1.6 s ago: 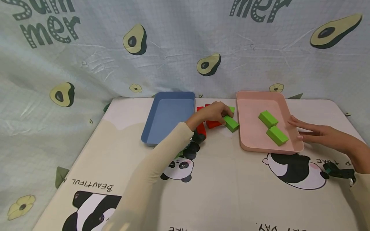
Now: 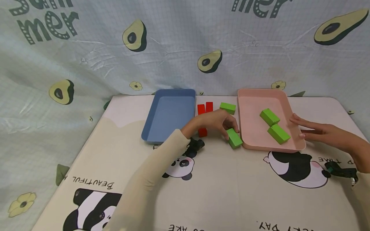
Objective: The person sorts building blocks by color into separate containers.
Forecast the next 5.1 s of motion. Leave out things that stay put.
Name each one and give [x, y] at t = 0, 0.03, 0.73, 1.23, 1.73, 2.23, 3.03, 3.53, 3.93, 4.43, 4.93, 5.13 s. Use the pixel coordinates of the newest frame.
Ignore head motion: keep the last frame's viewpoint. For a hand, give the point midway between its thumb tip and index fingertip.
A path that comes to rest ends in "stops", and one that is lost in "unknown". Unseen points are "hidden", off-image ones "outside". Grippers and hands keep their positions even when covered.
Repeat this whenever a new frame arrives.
green block: [234, 138] [234, 139] [232, 142] [232, 142] [231, 139] [230, 134] [229, 128] [229, 124] [231, 122] [234, 122] [238, 120] [239, 120]
left hand: [231, 136] [231, 136] [230, 141] [230, 141] [229, 139] [229, 133] [227, 127] [227, 124] [230, 122] [232, 122] [236, 121] [237, 120]

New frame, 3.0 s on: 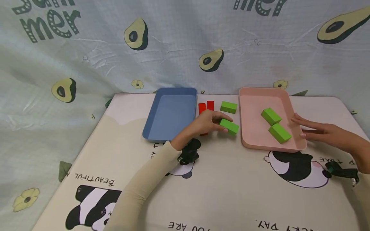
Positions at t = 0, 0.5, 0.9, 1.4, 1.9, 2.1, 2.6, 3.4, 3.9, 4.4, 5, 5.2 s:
green block: [230, 127] [230, 123] [232, 121] [235, 121] [239, 119] [240, 120] [240, 119] [246, 119] [247, 120] [252, 123] [254, 122] [255, 122]
left hand: [228, 127] [228, 123] [230, 121] [233, 121] [237, 120] [238, 120] [238, 119] [243, 119] [246, 119] [249, 122] [252, 122] [254, 122]

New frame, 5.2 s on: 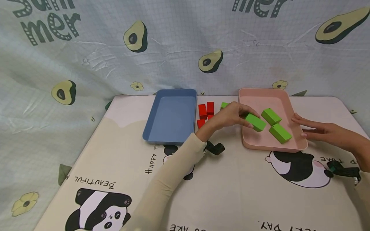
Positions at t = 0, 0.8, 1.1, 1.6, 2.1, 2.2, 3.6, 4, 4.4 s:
green block: [256, 123] [259, 124] [260, 125] [261, 125] [262, 122] [262, 121] [259, 114] [259, 112] [256, 111]
left hand: [254, 123] [258, 124] [258, 125] [260, 126] [260, 122] [260, 121] [255, 113] [255, 111] [253, 110]

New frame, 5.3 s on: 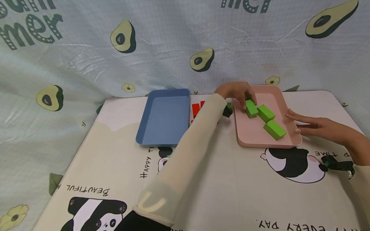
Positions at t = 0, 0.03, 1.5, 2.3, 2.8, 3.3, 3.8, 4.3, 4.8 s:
left hand: [248, 107] [248, 107] [243, 101] [221, 101] [219, 105] [220, 105] [221, 102] [223, 101] [223, 98]

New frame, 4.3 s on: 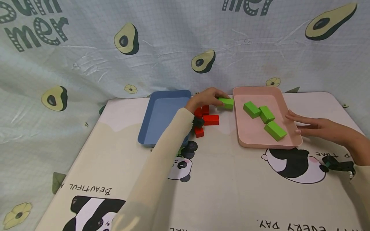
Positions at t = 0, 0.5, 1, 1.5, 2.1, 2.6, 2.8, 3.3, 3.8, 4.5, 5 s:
green block: [226, 103] [226, 100] [229, 99] [229, 99] [232, 102] [233, 105] [235, 106] [240, 107] [246, 110] [250, 114] [252, 117]
left hand: [224, 102] [224, 99] [228, 99] [228, 99] [231, 102] [232, 103] [234, 105] [239, 107] [244, 110] [248, 113] [250, 115]

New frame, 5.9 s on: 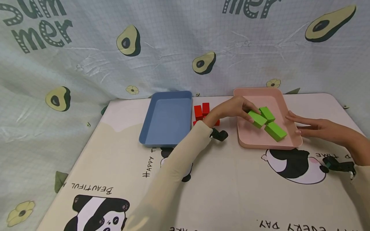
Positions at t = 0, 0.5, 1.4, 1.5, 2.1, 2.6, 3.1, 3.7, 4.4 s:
green block: [257, 119] [259, 123] [259, 123] [259, 123] [258, 127] [257, 127] [259, 123] stops
left hand: [254, 118] [257, 122] [257, 123] [257, 122] [256, 127] [255, 125] [256, 122] stops

